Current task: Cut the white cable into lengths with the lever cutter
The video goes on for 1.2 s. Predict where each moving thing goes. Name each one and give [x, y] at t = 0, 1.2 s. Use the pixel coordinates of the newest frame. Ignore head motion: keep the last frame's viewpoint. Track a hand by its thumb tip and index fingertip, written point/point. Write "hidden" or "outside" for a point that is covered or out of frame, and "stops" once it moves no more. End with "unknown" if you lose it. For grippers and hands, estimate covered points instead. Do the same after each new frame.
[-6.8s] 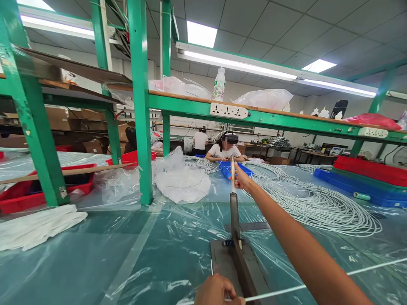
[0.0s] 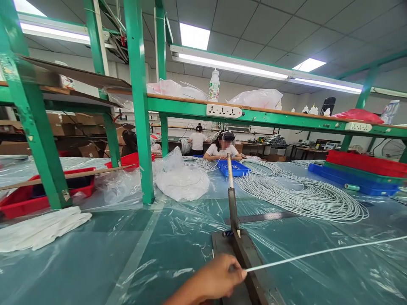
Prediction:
wooden-handled cutter lever: [231, 186] [244, 187]
left hand: [244, 271]/[245, 275] [233, 275]/[249, 271]
right hand: [182, 240]/[190, 268] [256, 151]/[246, 162]

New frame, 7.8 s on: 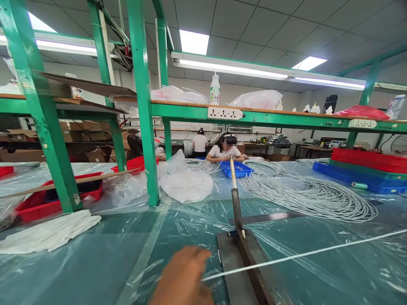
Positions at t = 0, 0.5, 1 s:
white cable: [235, 271] [257, 269] [255, 274]
left hand: [193, 272]/[204, 262] [249, 266]/[252, 280] [247, 274]/[252, 285]
right hand: [185, 264]/[177, 282] [221, 259]/[227, 274] unknown

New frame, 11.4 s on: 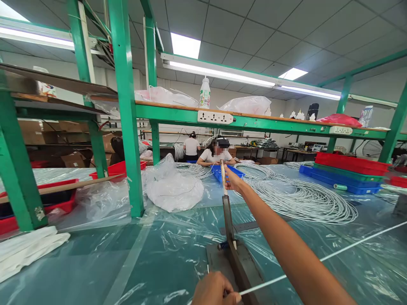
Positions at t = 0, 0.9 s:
wooden-handled cutter lever: [225, 194] [282, 281]
right hand: [224, 166]/[221, 175] outside/[281, 271]

